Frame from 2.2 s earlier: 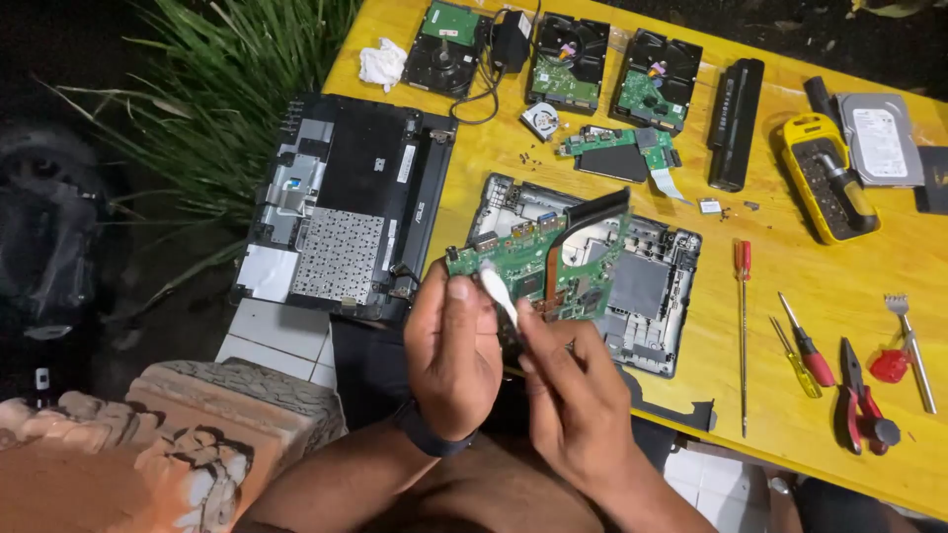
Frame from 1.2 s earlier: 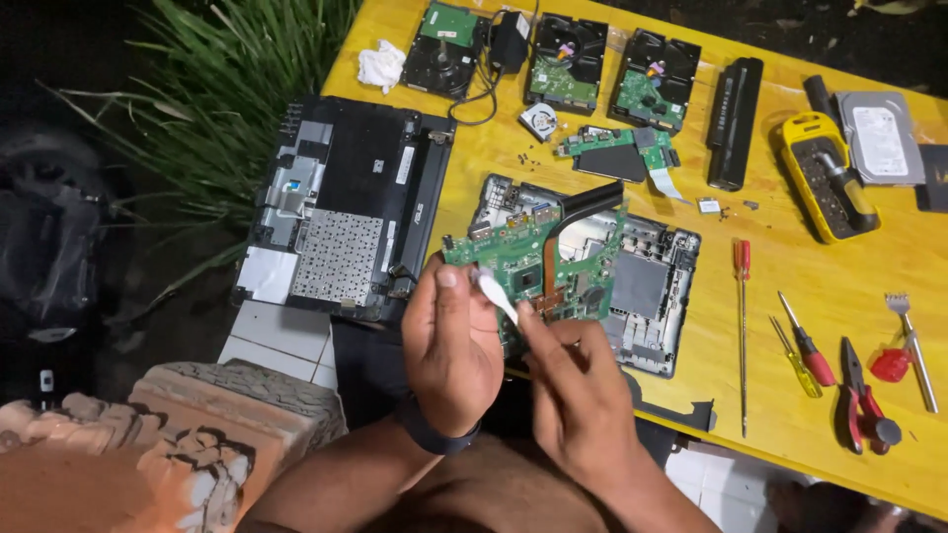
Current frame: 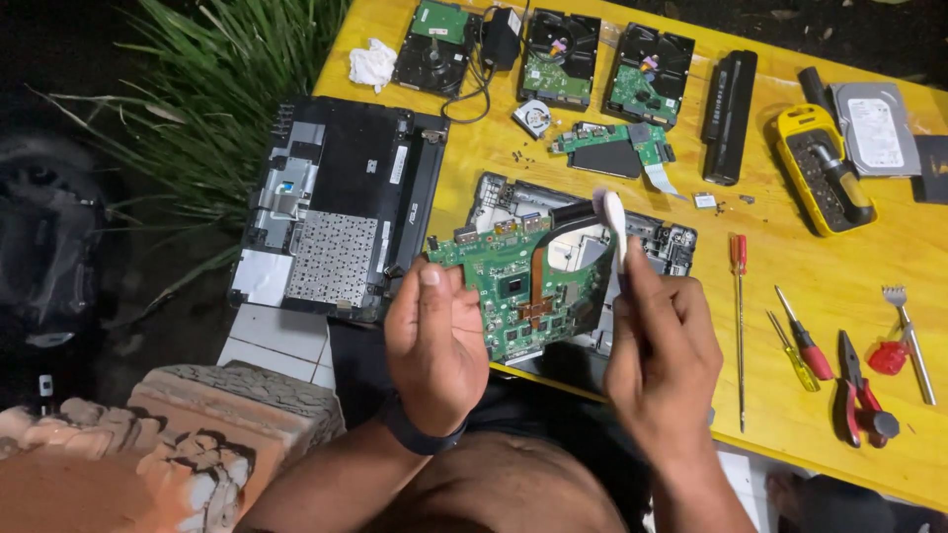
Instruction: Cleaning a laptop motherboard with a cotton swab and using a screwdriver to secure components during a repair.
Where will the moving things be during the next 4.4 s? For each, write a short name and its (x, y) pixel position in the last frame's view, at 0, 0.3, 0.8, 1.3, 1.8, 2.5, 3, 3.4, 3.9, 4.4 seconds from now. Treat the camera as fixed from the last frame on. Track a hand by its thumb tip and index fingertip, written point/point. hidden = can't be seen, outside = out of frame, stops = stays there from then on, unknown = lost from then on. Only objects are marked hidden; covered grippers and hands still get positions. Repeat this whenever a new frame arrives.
green laptop motherboard with copper heat pipe: (530, 281) (537, 283) (530, 282) (533, 282) (531, 276) (519, 269) (529, 278) (553, 261) (528, 234) (515, 236)
white and purple toothbrush: (622, 259) (604, 269) (623, 260) (601, 293) (579, 288) (571, 318) (636, 293) (655, 278) (625, 294) (612, 310)
left hand: (431, 272)/(443, 303) (436, 273)/(442, 312) (427, 275)/(438, 313) (432, 274)/(443, 310) (428, 263)/(439, 297) (410, 255)/(419, 294) (423, 240)/(426, 282) (511, 297)/(478, 218) (496, 285)/(475, 278) (483, 286)/(469, 275)
right hand: (630, 301)/(638, 250) (612, 318)/(616, 263) (625, 306)/(638, 254) (606, 337)/(602, 273) (595, 339)/(593, 282) (579, 354)/(582, 305) (601, 334)/(616, 310) (625, 313)/(630, 315) (627, 328)/(635, 299) (616, 345)/(617, 316)

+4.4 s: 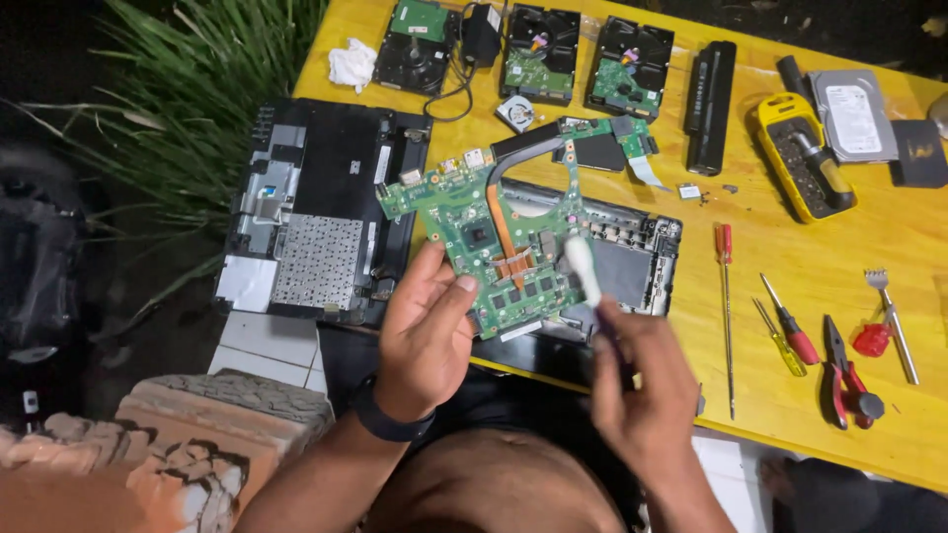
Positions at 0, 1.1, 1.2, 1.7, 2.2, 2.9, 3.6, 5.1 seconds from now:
green laptop motherboard with copper heat pipe: (499, 232) (480, 218) (479, 218) (478, 219) (495, 245) (484, 273) (455, 254) (512, 229)
white and purple toothbrush: (597, 303) (548, 343) (590, 312) (601, 325) (557, 369) (530, 376) (516, 376) (601, 342)
left hand: (468, 284)/(454, 273) (455, 273)/(428, 280) (456, 273)/(426, 289) (452, 277)/(434, 236) (466, 303)/(441, 337) (475, 320)/(509, 267) (456, 308)/(393, 232) (475, 268)/(447, 265)
right hand: (602, 338)/(603, 308) (565, 375)/(553, 343) (599, 348)/(599, 318) (610, 362)/(611, 334) (567, 397)/(561, 367) (544, 408)/(537, 370) (525, 411)/(518, 378) (604, 350)/(595, 328)

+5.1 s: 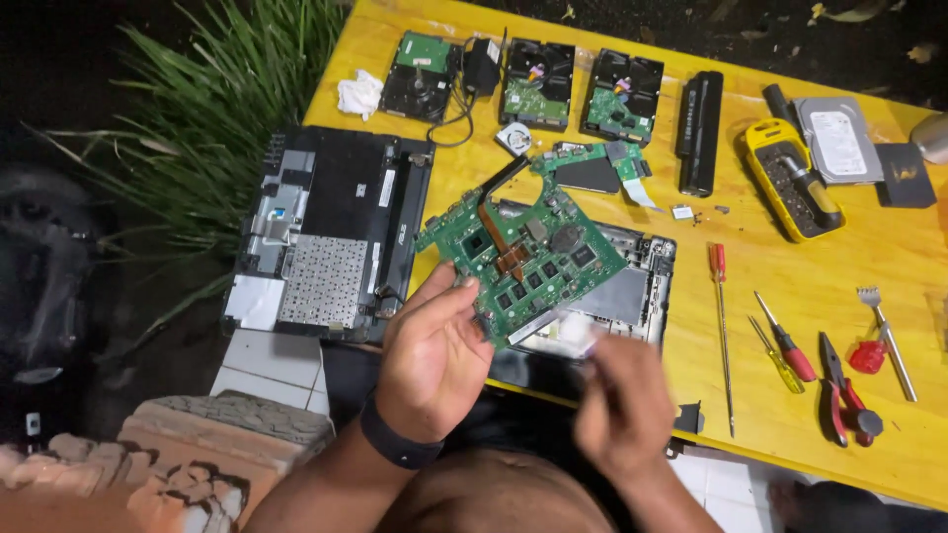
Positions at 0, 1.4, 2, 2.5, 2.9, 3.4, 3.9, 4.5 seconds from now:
green laptop motherboard with copper heat pipe: (510, 247) (456, 221) (454, 238) (493, 199) (545, 281) (553, 292) (509, 259) (497, 265)
white and purple toothbrush: (595, 355) (659, 264) (522, 228) (629, 197) (678, 320) (650, 279) (572, 306) (569, 281)
left hand: (475, 284)/(448, 281) (458, 270)/(460, 249) (409, 253)/(395, 216) (367, 223)/(373, 169) (447, 260)/(465, 225) (494, 284)/(508, 255) (456, 270)/(464, 239) (445, 288)/(448, 254)
right hand: (598, 363)/(589, 342) (657, 301)/(663, 271) (519, 257)/(523, 234) (578, 232)/(589, 223) (636, 288)/(625, 282) (654, 277)/(641, 259) (590, 351)/(582, 304) (582, 327)/(578, 295)

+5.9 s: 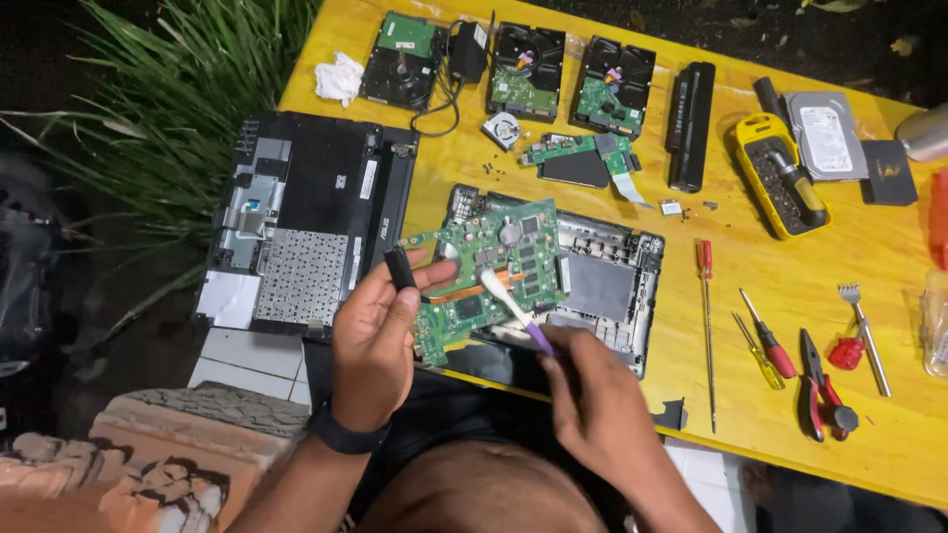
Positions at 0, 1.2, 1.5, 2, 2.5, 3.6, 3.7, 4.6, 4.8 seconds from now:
green laptop motherboard with copper heat pipe: (481, 277) (487, 327) (521, 372) (514, 325) (507, 333) (500, 343) (496, 338) (496, 320) (495, 312)
white and purple toothbrush: (527, 323) (621, 296) (621, 296) (653, 304) (684, 311) (571, 360) (552, 383) (563, 371) (587, 354)
left hand: (415, 291)/(427, 255) (405, 312)/(427, 286) (426, 353)/(448, 317) (462, 353)/(480, 294) (448, 357)/(470, 295) (452, 365)/(484, 306) (448, 363)/(484, 304) (439, 339)/(470, 284) (444, 329)/(472, 280)
right hand: (548, 363)/(543, 338) (607, 362)/(594, 318) (611, 396)/(595, 371) (616, 311)/(634, 277) (683, 316)/(688, 306) (588, 388)/(608, 371) (573, 416)/(575, 370) (599, 391)/(571, 359) (606, 384)/(589, 355)

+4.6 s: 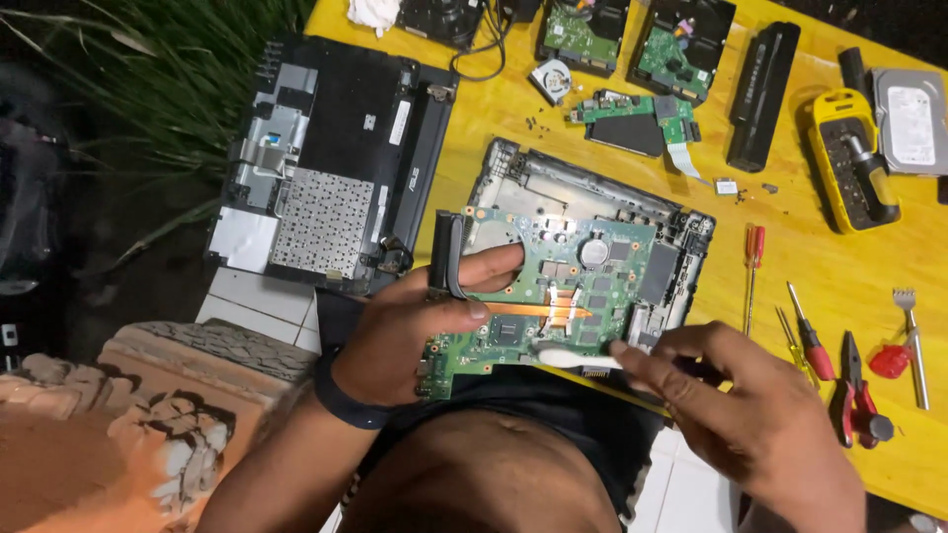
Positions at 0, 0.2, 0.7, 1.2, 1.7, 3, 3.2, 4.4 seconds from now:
green laptop motherboard with copper heat pipe: (544, 296) (540, 287) (535, 260) (568, 312) (571, 338) (588, 364) (588, 361) (597, 382)
white and purple toothbrush: (622, 363) (647, 346) (708, 278) (662, 257) stops
small yellow-handled screwdriver: (797, 352) (797, 352) (797, 352) (797, 352) hidden (765, 376) (753, 367) (779, 299)
left hand: (482, 312)/(515, 253) (485, 301)/(516, 249) (451, 268)/(533, 226) (502, 299)/(534, 277) (495, 336)/(528, 303) (521, 353)/(561, 321) (526, 355)/(553, 320) (575, 372)/(624, 359)
right hand: (652, 386)/(625, 349) (657, 378)/(642, 345) (693, 309)/(703, 275) (809, 355)/(812, 339) (799, 358)/(811, 357) (742, 361)/(727, 330) (723, 345)/(691, 316) (742, 296)/(705, 318)

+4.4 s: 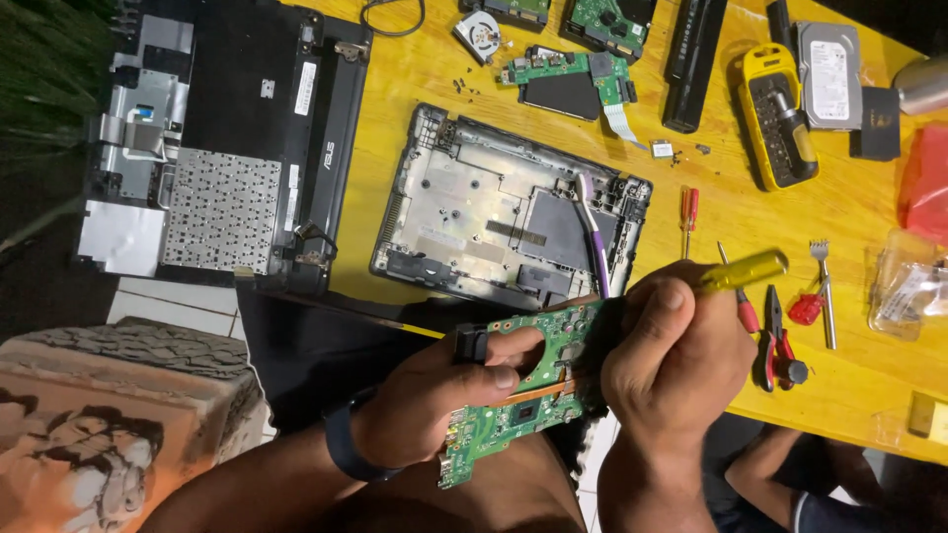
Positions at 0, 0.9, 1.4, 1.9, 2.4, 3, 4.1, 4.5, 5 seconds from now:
green laptop motherboard with copper heat pipe: (536, 379) (543, 388) (544, 384) (547, 400) (546, 396) (548, 401) (563, 402) (534, 426) (522, 445)
small yellow-handled screwdriver: (714, 280) (716, 371) (700, 388) (723, 378) (719, 331) (690, 284) (752, 356) (676, 373) (654, 380)
left hand: (512, 373)/(564, 349) (487, 384)/(519, 338) (489, 387)/(517, 339) (504, 401)/(546, 350) (515, 392)/(540, 354) (527, 392)/(557, 354) (523, 417)/(601, 308) (449, 317)/(540, 368) (490, 408)/(529, 379)
right hand: (679, 286)/(642, 305) (663, 343)/(655, 333) (638, 341)/(639, 336) (656, 345)/(644, 338) (658, 326)/(648, 332) (653, 310)/(649, 339) (693, 354)/(667, 339) (625, 377)/(605, 372) (601, 383)/(583, 378)

